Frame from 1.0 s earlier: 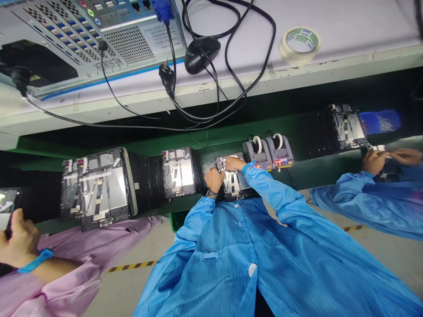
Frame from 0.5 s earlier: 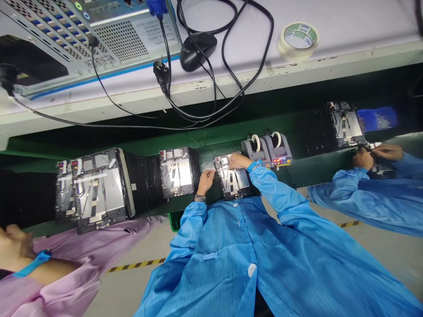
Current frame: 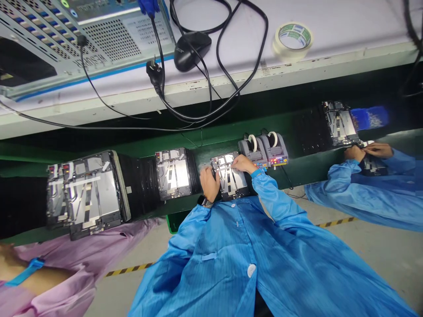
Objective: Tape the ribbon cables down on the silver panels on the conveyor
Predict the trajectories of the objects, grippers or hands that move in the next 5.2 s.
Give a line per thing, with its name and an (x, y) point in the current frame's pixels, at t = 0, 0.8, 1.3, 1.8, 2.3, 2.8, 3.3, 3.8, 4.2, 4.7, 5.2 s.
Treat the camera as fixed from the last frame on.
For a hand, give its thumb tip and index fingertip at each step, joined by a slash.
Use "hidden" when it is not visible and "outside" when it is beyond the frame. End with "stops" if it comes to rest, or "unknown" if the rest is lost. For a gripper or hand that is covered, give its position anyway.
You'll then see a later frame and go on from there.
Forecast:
small white tape strip: hidden hidden hidden hidden hidden hidden hidden hidden (276, 167) (277, 168) (285, 173)
left hand: (220, 174)/(216, 168) (234, 187)/(236, 174) (234, 186)/(235, 174) (234, 187)/(235, 174) (234, 187)/(235, 174) (234, 187)/(235, 175) (229, 184)/(225, 173) stops

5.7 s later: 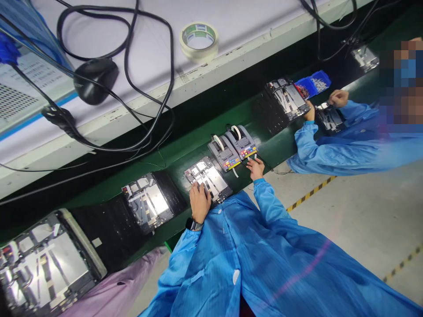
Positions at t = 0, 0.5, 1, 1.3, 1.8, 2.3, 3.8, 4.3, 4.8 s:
small white tape strip: (256, 157) (257, 157) (260, 157) (221, 154) (202, 144) (199, 145) (196, 151) stops
small white tape strip: (249, 158) (250, 159) (248, 163) (223, 162) (207, 162) (204, 164) (202, 163) (202, 163) hidden
left hand: (208, 192)/(205, 183) (205, 190)/(203, 182) (212, 163)/(204, 159) (208, 166)/(204, 161) stops
right hand: (250, 159)/(256, 159) (250, 158)/(258, 160) (249, 165)/(259, 161) (223, 163)/(225, 151) (210, 161)/(203, 146) (210, 162)/(201, 147) (210, 163)/(198, 153) (209, 163)/(198, 155) (207, 166)/(198, 154)

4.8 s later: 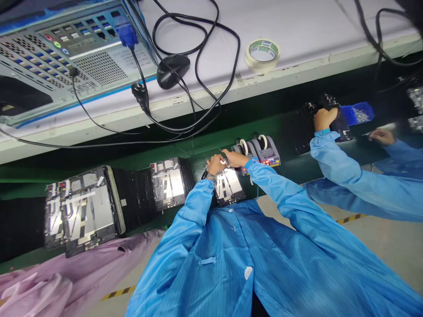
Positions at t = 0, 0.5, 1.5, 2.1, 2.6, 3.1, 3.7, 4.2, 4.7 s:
small white tape strip: (221, 149) (220, 148) (231, 158) (226, 163) (223, 160) (205, 158) (200, 163) (209, 161) (212, 177)
left hand: (227, 165)/(223, 162) (227, 165)/(224, 162) (227, 165)/(224, 163) (227, 165)/(223, 162) (208, 162)/(208, 159) (208, 175)/(205, 170) (210, 172)/(207, 171) (211, 172)/(206, 171) (210, 173)/(204, 167)
right hand: (228, 166)/(223, 152) (228, 166)/(222, 151) (235, 173)/(232, 158) (232, 177)/(227, 165) (224, 175)/(223, 160) (214, 170)/(207, 160) (213, 170)/(203, 163) (215, 171)/(209, 162) (214, 180)/(211, 173)

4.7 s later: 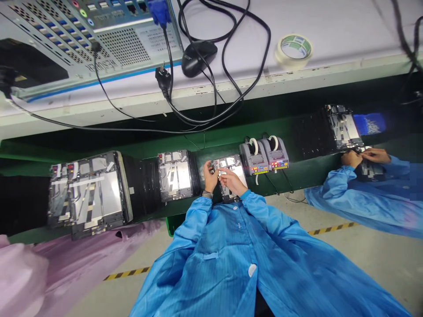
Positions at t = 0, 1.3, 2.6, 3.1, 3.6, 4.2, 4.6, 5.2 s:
small white tape strip: (220, 173) (220, 172) (219, 168) (219, 168) (219, 164) hidden hidden hidden
right hand: (222, 176)/(219, 169) (224, 172)/(221, 169) (227, 173)/(219, 168) (226, 172)/(221, 171) (224, 167)/(222, 166) stops

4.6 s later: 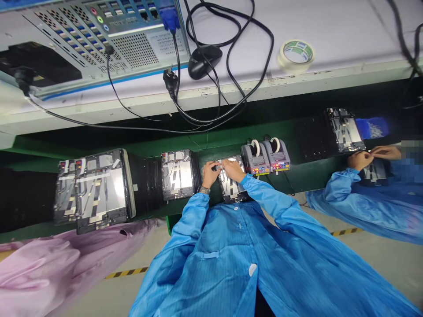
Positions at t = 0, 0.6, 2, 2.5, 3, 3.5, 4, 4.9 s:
silver panel with ribbon cables: (233, 180) (233, 180) (232, 179) (215, 180) (175, 173) stops
right hand: (228, 167)/(224, 166) (225, 166)/(223, 166) (243, 185)/(247, 175) (229, 193)/(231, 179) unknown

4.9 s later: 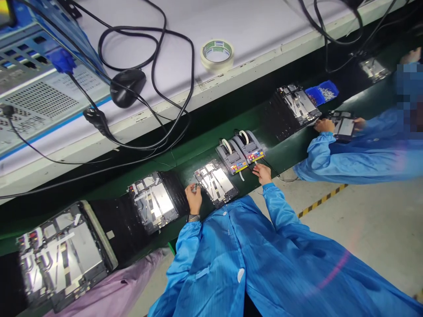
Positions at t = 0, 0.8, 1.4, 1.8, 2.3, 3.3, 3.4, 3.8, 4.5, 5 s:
small white tape strip: (256, 163) (262, 161) (266, 162) (265, 178) (251, 187) (241, 177) (225, 170) (213, 170) (209, 161) (203, 161)
small white tape strip: hidden (255, 163) (257, 164) (258, 181) (245, 190) (233, 177) (222, 175) (210, 174) hidden hidden
left hand: (198, 186)/(195, 185) (198, 188)/(195, 186) (199, 186)/(196, 182) (211, 162)/(206, 163) (214, 162)/(211, 166) (216, 175)/(212, 167) stops
right hand: (256, 164)/(257, 164) (256, 163)/(262, 164) (259, 167)/(267, 165) (254, 183)/(265, 181) (240, 193)/(249, 189) (231, 190)/(234, 178) (226, 185)/(225, 171) (222, 182)/(214, 170) (220, 171)/(212, 162) (217, 174)/(206, 161)

